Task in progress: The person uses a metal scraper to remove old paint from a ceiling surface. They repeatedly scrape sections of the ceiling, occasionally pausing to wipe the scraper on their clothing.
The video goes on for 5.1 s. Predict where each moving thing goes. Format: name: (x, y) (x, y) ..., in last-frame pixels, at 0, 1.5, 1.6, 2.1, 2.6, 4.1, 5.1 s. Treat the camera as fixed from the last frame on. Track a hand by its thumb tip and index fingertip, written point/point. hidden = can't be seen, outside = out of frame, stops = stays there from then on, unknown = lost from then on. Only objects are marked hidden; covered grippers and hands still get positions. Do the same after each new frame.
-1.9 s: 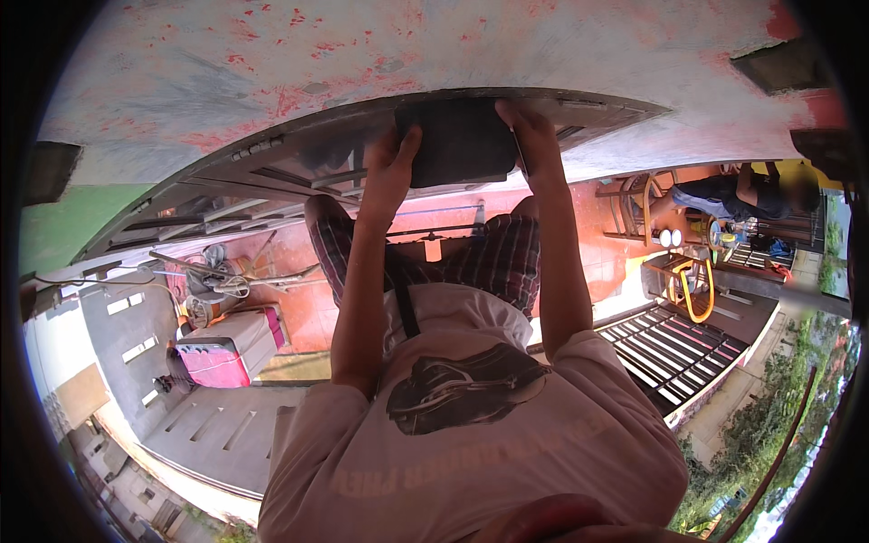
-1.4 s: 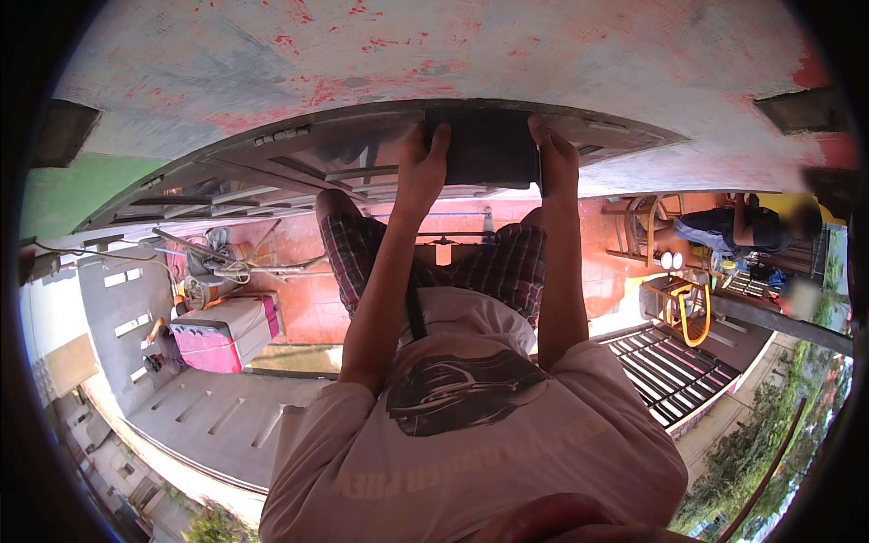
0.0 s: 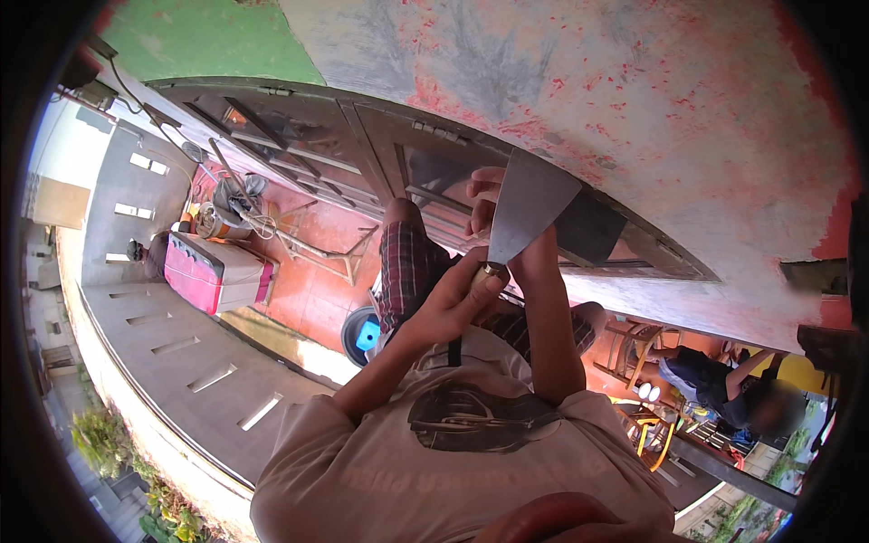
metal scraper with wooden handle: (516, 224) (483, 129) (482, 146) (480, 150) (477, 150) (481, 148) (479, 135)
left hand: (495, 280)/(503, 259) (470, 189)/(439, 140) (476, 195)/(442, 147) (477, 213)/(440, 162) (476, 213)/(441, 163) (478, 192)/(440, 138) (475, 196)/(440, 147)
right hand: (527, 179)/(485, 183) (513, 113)/(491, 119) (507, 117)/(488, 129) (505, 135)/(486, 142) (505, 135)/(488, 144) (512, 111)/(494, 116) (515, 105)/(494, 116)

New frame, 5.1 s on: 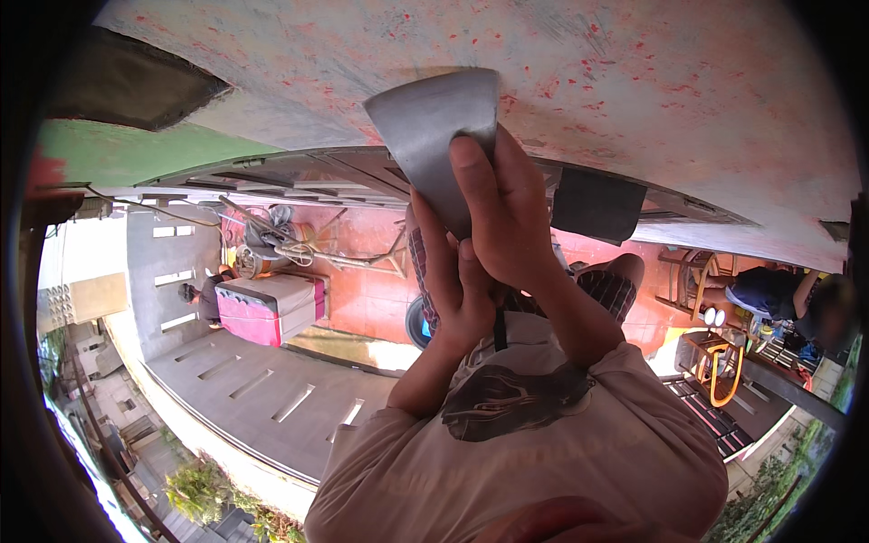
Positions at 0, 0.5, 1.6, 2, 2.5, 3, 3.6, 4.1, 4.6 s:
metal scraper with wooden handle: (440, 176) (457, 184) (450, 176) (388, 134) (200, 108) (215, 109) (150, 117) (107, 120) (90, 124)
left hand: (458, 240)/(411, 190) (470, 260)/(429, 199) (460, 236)/(431, 181) (422, 229)/(374, 132) (244, 219)/(232, 116) (259, 201)/(247, 108) (201, 236)/(192, 133) (126, 238)/(136, 121) (84, 241)/(104, 113)
right hand: (459, 144)/(447, 153) (464, 161)/(461, 176) (458, 139)/(445, 136) (379, 58)/(380, 84) (158, 57)/(203, 72) (137, 29)/(183, 52) (93, 69)/(143, 83) unknown

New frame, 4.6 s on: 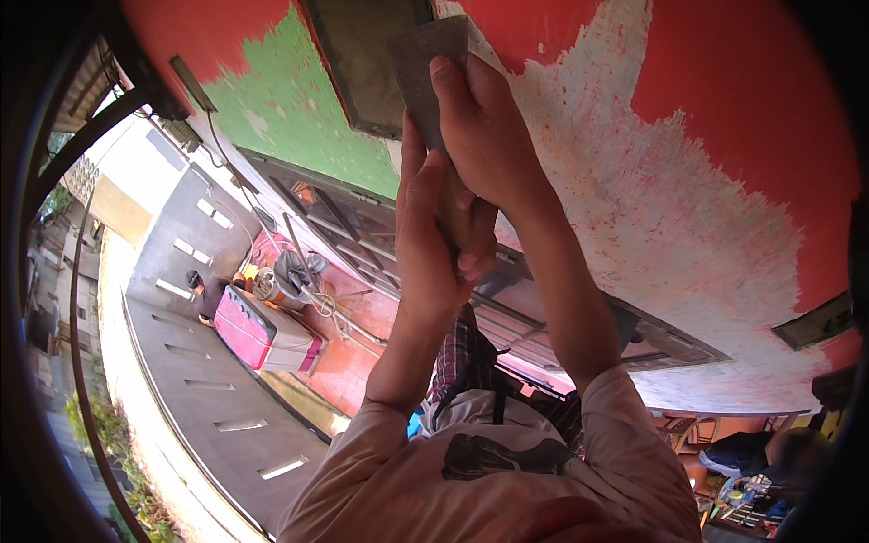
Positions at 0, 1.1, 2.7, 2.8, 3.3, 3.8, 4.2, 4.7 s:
metal scraper with wooden handle: (426, 109) (467, 164) (470, 164) (464, 150) (476, 155) (482, 159) (483, 151) (453, 124)
left hand: (417, 154)/(415, 106) (463, 220)/(454, 167) (473, 219)/(470, 168) (460, 215)/(463, 161) (462, 211)/(488, 164) (471, 222)/(477, 168) (483, 218)/(480, 167) (449, 205)/(459, 160)
right hand: (439, 61)/(436, 76) (481, 129)/(475, 146) (483, 120)/(484, 147) (483, 121)/(484, 149) (489, 121)/(488, 151) (495, 127)/(501, 150) (502, 127)/(506, 152) (481, 119)/(486, 143)

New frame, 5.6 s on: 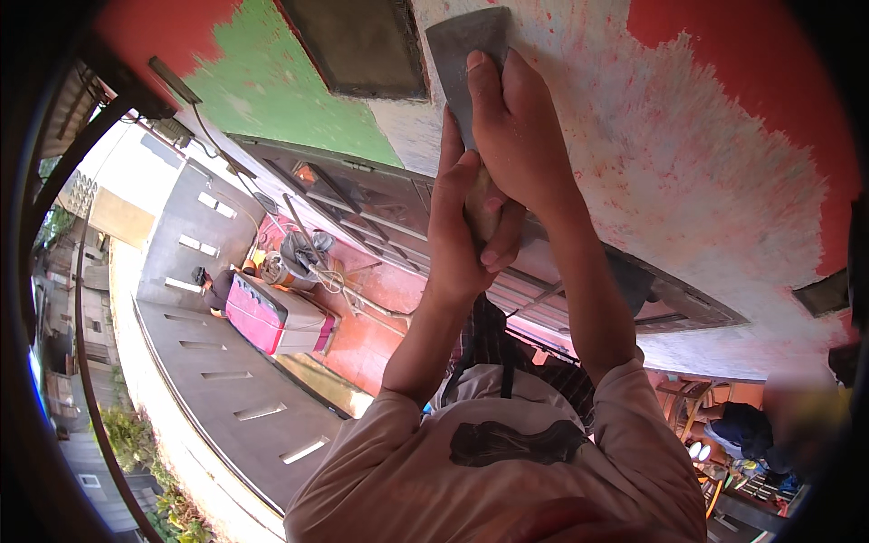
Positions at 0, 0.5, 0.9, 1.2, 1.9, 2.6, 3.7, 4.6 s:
metal scraper with wooden handle: (460, 98) (458, 83) (433, 65) (404, 52) (436, 90) (424, 72) (515, 323) (543, 344)
left hand: (450, 157)/(455, 107) (456, 155)/(461, 103) (442, 135)/(464, 81) (420, 127)/(436, 74) (442, 136)/(450, 91) (426, 141)/(430, 87) (496, 345)/(512, 347) (525, 360)/(535, 341)
right hand: (474, 56)/(481, 87) (474, 53)/(485, 82) (448, 36)/(465, 69) (426, 30)/(438, 59) (438, 30)/(450, 64) (438, 33)/(452, 67) (539, 294)/(529, 301) (569, 329)/(558, 327)

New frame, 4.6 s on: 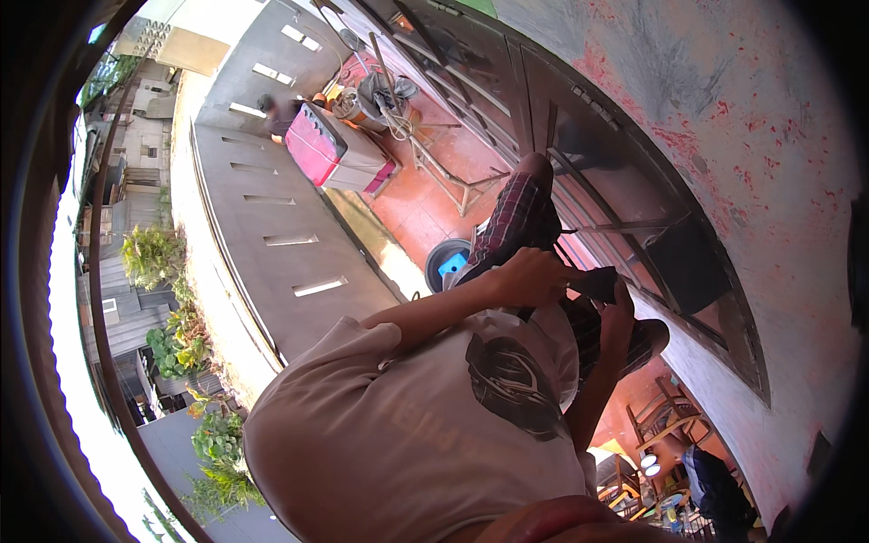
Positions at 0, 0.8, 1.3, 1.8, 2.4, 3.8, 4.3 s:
metal scraper with wooden handle: (585, 282) (607, 274) (583, 119) outside outside hidden hidden
left hand: (558, 291)/(578, 276) (574, 282)/(591, 266) (546, 183)/(554, 120) (595, 14)/outside outside unknown
right hand: (619, 282)/(608, 272) (644, 275)/(636, 267) (615, 124)/(614, 121) outside unknown

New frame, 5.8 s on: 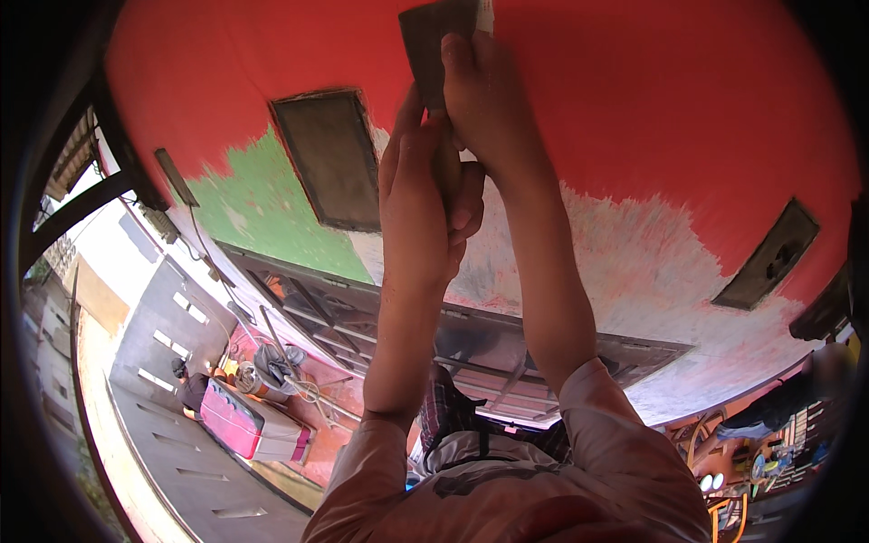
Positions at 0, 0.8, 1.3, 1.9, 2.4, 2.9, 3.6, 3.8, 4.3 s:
metal scraper with wooden handle: (432, 75) (435, 91) (423, 63) (427, 42) (425, 60) (424, 1) (432, 378) (445, 391) (495, 318)
left hand: (426, 134)/(437, 90) (429, 148)/(440, 100) (411, 111)/(430, 68) (419, 84)/(444, 43) (418, 107)/(444, 74) (421, 43)/(440, 7) (541, 419)/(563, 431) (537, 424)/(557, 432) (483, 359)/(511, 361)
right hand: (447, 48)/(444, 70) (453, 57)/(446, 78) (435, 34)/(433, 50) (440, 12)/(435, 31) (439, 35)/(439, 55) outside/(433, 5) (427, 361)/(426, 382) (435, 370)/(428, 387) (501, 295)/(493, 300)

